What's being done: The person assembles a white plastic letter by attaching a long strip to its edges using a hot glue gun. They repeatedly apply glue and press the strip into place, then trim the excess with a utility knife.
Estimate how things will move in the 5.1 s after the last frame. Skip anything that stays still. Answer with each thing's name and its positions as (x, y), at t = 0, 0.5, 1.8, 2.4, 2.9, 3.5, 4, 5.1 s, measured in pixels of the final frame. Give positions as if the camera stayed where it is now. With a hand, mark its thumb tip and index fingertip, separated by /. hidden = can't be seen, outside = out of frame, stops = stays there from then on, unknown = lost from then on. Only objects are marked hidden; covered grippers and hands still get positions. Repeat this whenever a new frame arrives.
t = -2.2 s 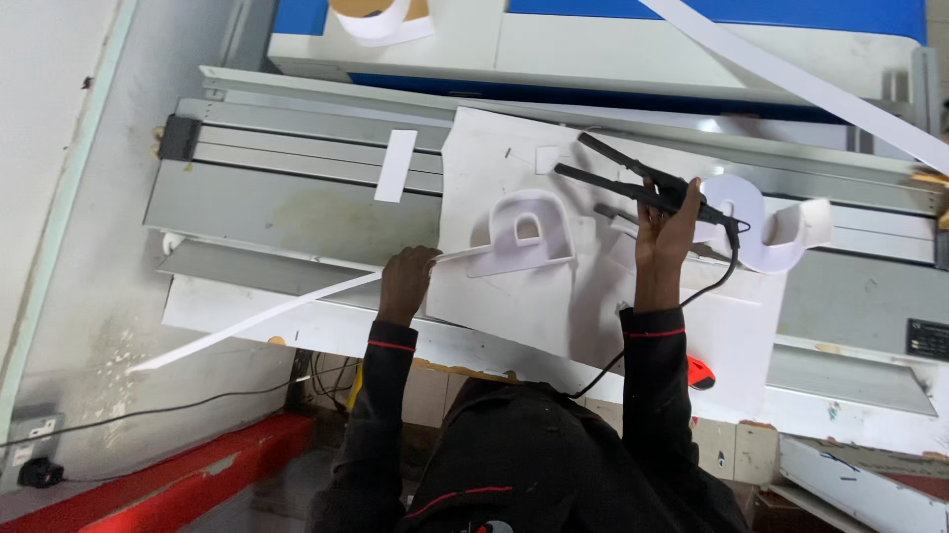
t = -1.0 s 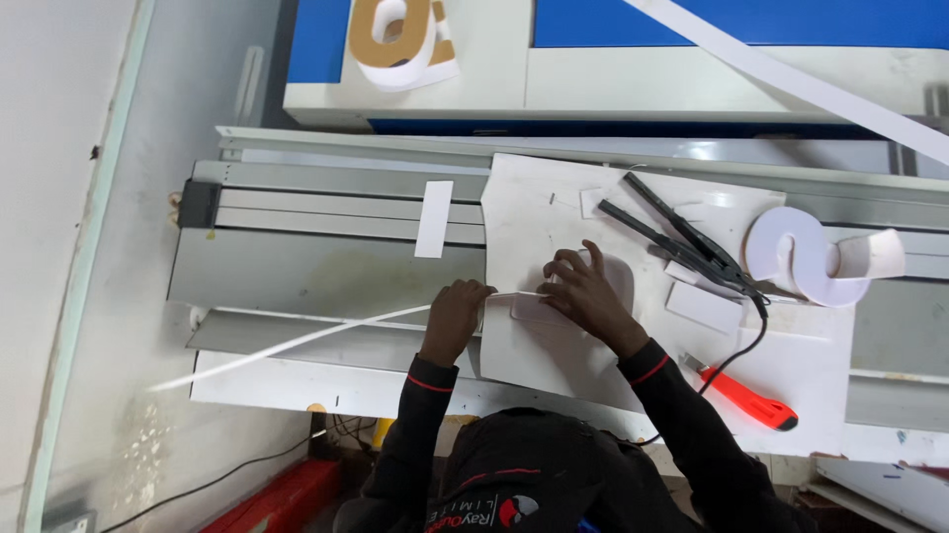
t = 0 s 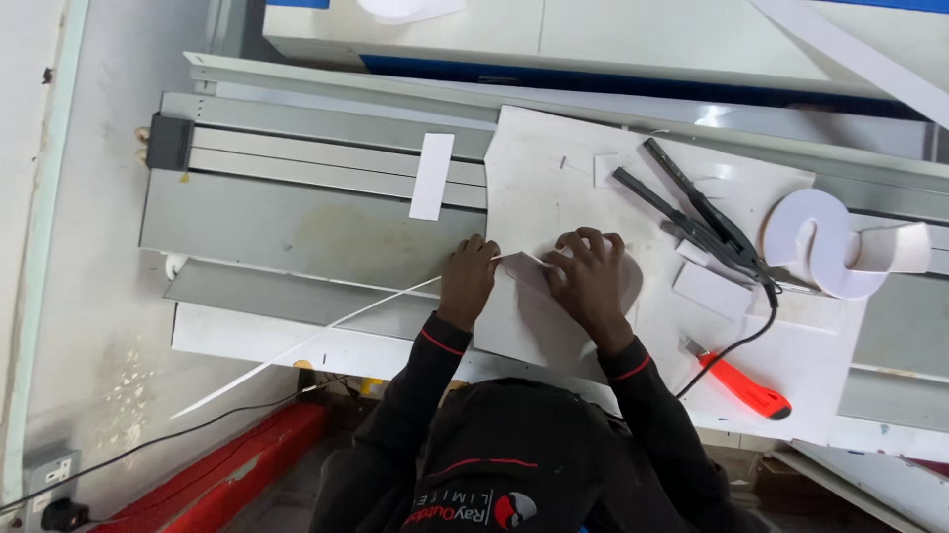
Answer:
black hair straightener: (709, 232) (709, 232) (709, 232) (722, 253) (623, 375) (606, 334) (531, 267) (525, 238)
long white plastic strip: (341, 321) (354, 328) (357, 310) (314, 342) (307, 343) (309, 342) (311, 340) (299, 322)
left hand: (500, 260)/(494, 258) (501, 256)/(493, 256) (502, 259)/(513, 242) (513, 275)/(511, 252) (481, 277)/(482, 269) (493, 273)/(498, 265) (494, 275)/(499, 267) (503, 280)/(505, 264)
right hand: (547, 267)/(548, 265) (544, 266)/(545, 263) (754, 296)/(752, 293) (762, 296)/(764, 296) (656, 382)/(659, 344) (571, 339)/(578, 315) (487, 268)/(493, 261) (475, 240)/(485, 228)

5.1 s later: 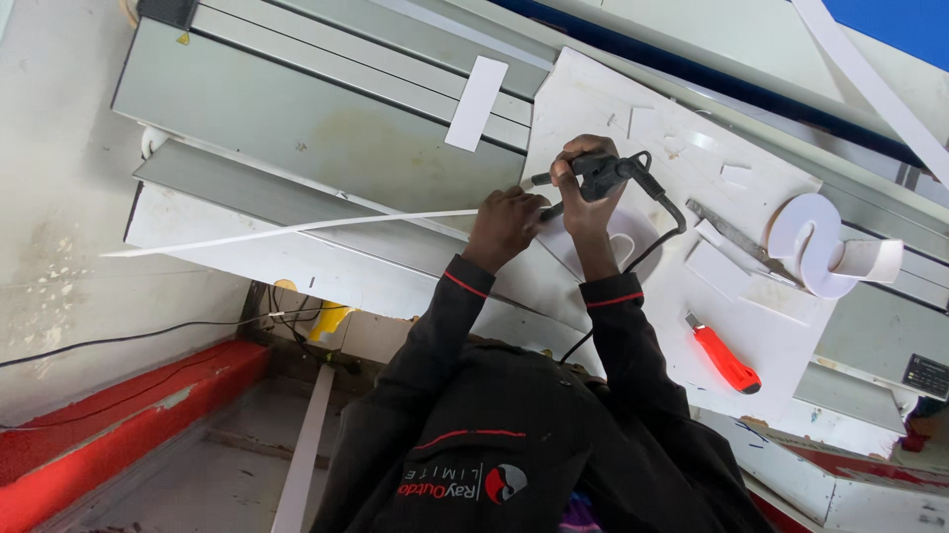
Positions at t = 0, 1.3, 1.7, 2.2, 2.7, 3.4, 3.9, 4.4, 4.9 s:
black hair straightener: (590, 175) (581, 178) (581, 175) (594, 173) (608, 203) (582, 181) (576, 176) (576, 179) (584, 174)
white plastic letter P: (601, 244) (616, 245) (618, 247) (614, 248) (602, 249) (617, 250) stops
long white plastic strip: (311, 227) (318, 231) (323, 228) stops
left hand: (537, 223)/(545, 206) (550, 220)/(540, 209) (549, 219)/(541, 213) (528, 212)/(535, 204) (536, 211)/(542, 202) (556, 224)/(546, 206) (554, 212)/(544, 216) (553, 215)/(543, 213) (532, 213)/(543, 204)
right hand: (556, 159)/(567, 150) (555, 169)/(566, 153) (557, 164)/(565, 153) (567, 164)/(578, 154) (586, 191)/(592, 183) (556, 179)/(561, 164) (552, 171)/(562, 158) (553, 170)/(559, 156) (560, 168)/(567, 154)

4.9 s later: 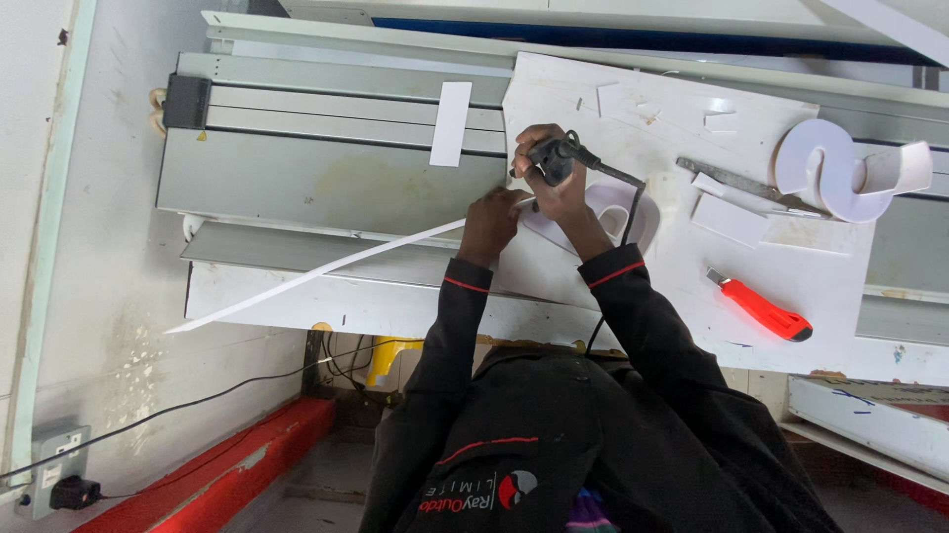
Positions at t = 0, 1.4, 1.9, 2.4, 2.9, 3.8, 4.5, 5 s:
black hair straightener: (550, 160) (719, 142) (706, 140) stops
white plastic letter P: (605, 222) (599, 226) (601, 227) (597, 216) (594, 203) (591, 206) (586, 197) (584, 203)
long white plastic strip: (338, 264) (347, 254) (361, 176) (399, 180) (420, 177) (447, 184) (450, 184) (442, 194)
left hand: (518, 210)/(527, 199) (520, 203)/(526, 198) (544, 182)/(546, 181) (533, 191)/(533, 179) (537, 186)/(537, 178) (540, 198)/(544, 186) (538, 186)/(543, 177) (538, 197)/(542, 183)
right hand: (516, 157)/(518, 143) (734, 129)/(708, 141) (570, 185)/(575, 178) (574, 168)/(578, 171) (576, 169)/(578, 162) (571, 178)/(575, 170) (567, 176)/(568, 164) (566, 180)/(565, 169)

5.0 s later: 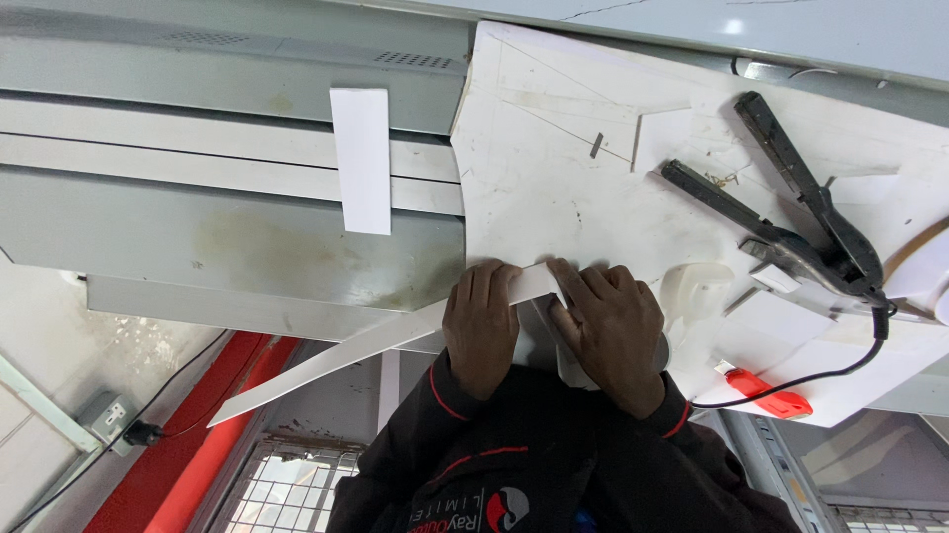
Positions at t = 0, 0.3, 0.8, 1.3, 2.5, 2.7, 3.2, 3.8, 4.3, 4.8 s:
white plastic letter P: (569, 343) (569, 346) (570, 353) (566, 347) (589, 328) (594, 323) (569, 313) (609, 330) stops
long white plastic strip: (363, 345) (364, 346) (338, 342) (343, 339) (306, 379) (295, 371) (296, 357) (299, 376) stops
small translucent glue bottle: (695, 296) (695, 296) (695, 296) (695, 296) (699, 284) (701, 273) (611, 385) (559, 341) (557, 320) (562, 320)
right hand: (551, 293)/(554, 265) (553, 291)/(553, 266) (546, 294)/(552, 267) (552, 297)/(548, 266) (672, 317)/(739, 288) (675, 306)/(721, 280) (585, 424)/(631, 400) (540, 361)/(563, 362) (539, 339)/(565, 341) (544, 335)/(570, 336)

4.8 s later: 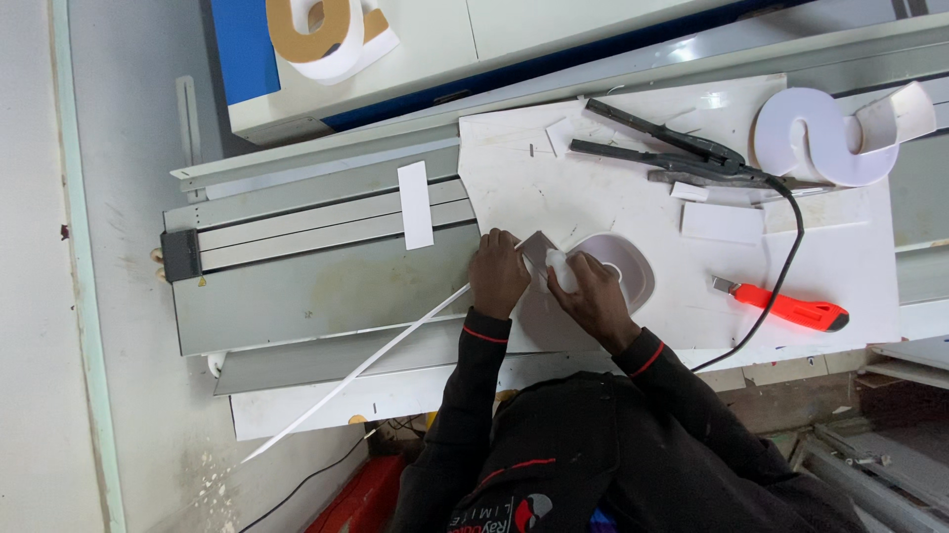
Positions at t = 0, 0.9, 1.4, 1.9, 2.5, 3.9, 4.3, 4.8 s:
white plastic letter P: (605, 274) (607, 273) (606, 273) (580, 278) (590, 282) (561, 259) stops
long white plastic strip: (371, 360) (370, 359) (372, 360) (369, 363) (369, 363) (387, 310) (395, 307) (387, 298)
small translucent glue bottle: (560, 268) (559, 266) (562, 269) (600, 266) (603, 191) (595, 197) stops
right hand: (547, 268)/(565, 264) (548, 269)/(567, 264) (547, 270)/(565, 269) (583, 269)/(610, 265) (599, 200)/(608, 169) (524, 221)/(527, 225) (521, 215)/(521, 222) (507, 212)/(509, 218)

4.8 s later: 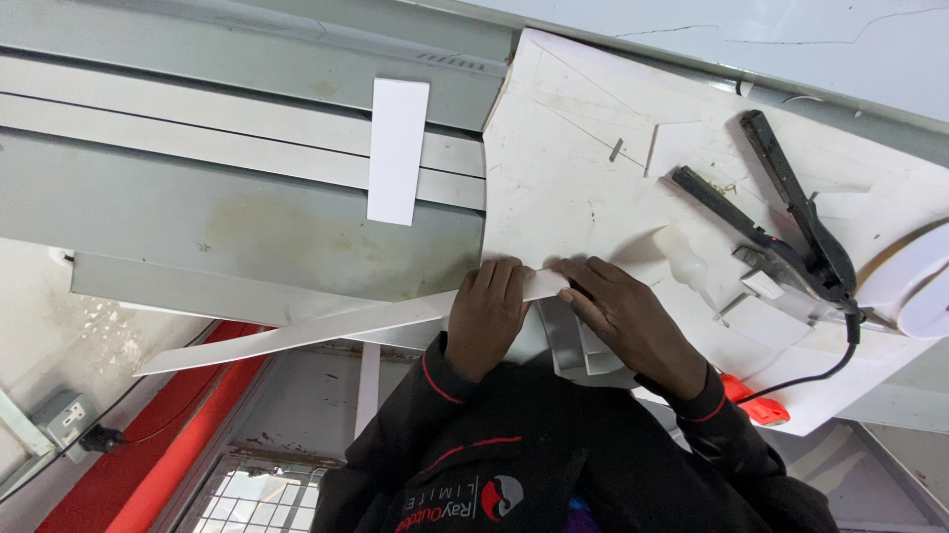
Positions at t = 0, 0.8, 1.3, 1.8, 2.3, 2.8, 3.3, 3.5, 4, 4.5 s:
black hair straightener: (786, 234) (786, 234) (786, 234) (786, 234) (794, 204) (832, 324) (881, 406) (935, 496) (677, 482) (610, 350)
white plastic letter P: (584, 343) (581, 354) (586, 368) (588, 335) (586, 331) (591, 320) (597, 322) (598, 318) (590, 338) (574, 341)
long white plastic strip: (334, 326) (332, 348) (303, 378) (310, 369) (295, 372) (299, 350) (300, 343) stops
left hand: (534, 289)/(526, 273) (524, 291)/(522, 277) (508, 285)/(520, 281) (517, 288)/(520, 278) (515, 291)/(516, 277) (513, 266)/(515, 263) (498, 269)/(511, 265) (504, 264)/(516, 259) (514, 278)/(519, 268) (509, 283)/(511, 277)
right hand: (547, 287)/(541, 263) (555, 293)/(541, 266) (562, 334)/(547, 303) (791, 378)/(789, 336) (880, 331)/(854, 347) (906, 516)/(899, 510) (874, 518)/outside outside outside (520, 455)/(541, 447)

